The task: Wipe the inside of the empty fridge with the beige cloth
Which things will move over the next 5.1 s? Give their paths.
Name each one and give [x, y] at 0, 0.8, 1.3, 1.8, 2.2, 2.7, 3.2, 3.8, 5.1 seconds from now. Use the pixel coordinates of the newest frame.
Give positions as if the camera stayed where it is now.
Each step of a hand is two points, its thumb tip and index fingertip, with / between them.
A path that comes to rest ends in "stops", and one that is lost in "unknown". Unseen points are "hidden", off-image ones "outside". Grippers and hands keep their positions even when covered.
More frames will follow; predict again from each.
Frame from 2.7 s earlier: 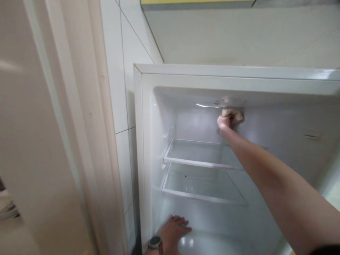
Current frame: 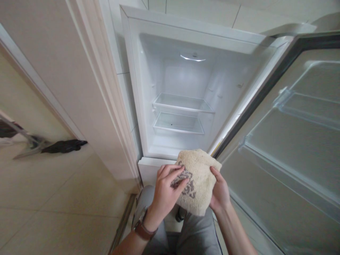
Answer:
left hand: [185, 178]/[186, 169] [176, 172]/[178, 174] [186, 191]/[191, 174] [184, 191]/[188, 171] [187, 195]/[189, 174] [182, 189]/[182, 166] [191, 201]/[194, 180] [179, 185]/[180, 166] [186, 197]/[188, 175]

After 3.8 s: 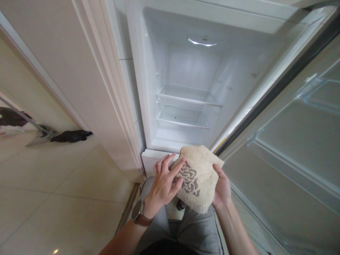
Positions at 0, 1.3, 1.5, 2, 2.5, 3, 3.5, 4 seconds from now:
left hand: [183, 178]/[184, 160] [189, 190]/[192, 168] [192, 194]/[196, 173] [187, 184]/[191, 166] [188, 184]/[190, 164] [189, 187]/[193, 166] [188, 187]/[191, 165] [189, 192]/[193, 168]

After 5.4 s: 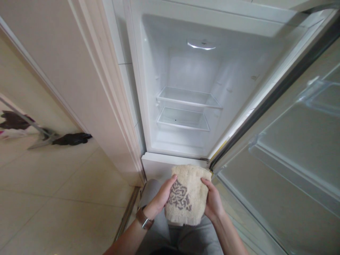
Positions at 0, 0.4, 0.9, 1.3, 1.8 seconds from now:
right hand: [199, 179]/[191, 176] [199, 181]/[190, 178] [198, 182]/[198, 169] [200, 181]/[201, 168] [197, 184]/[198, 177]

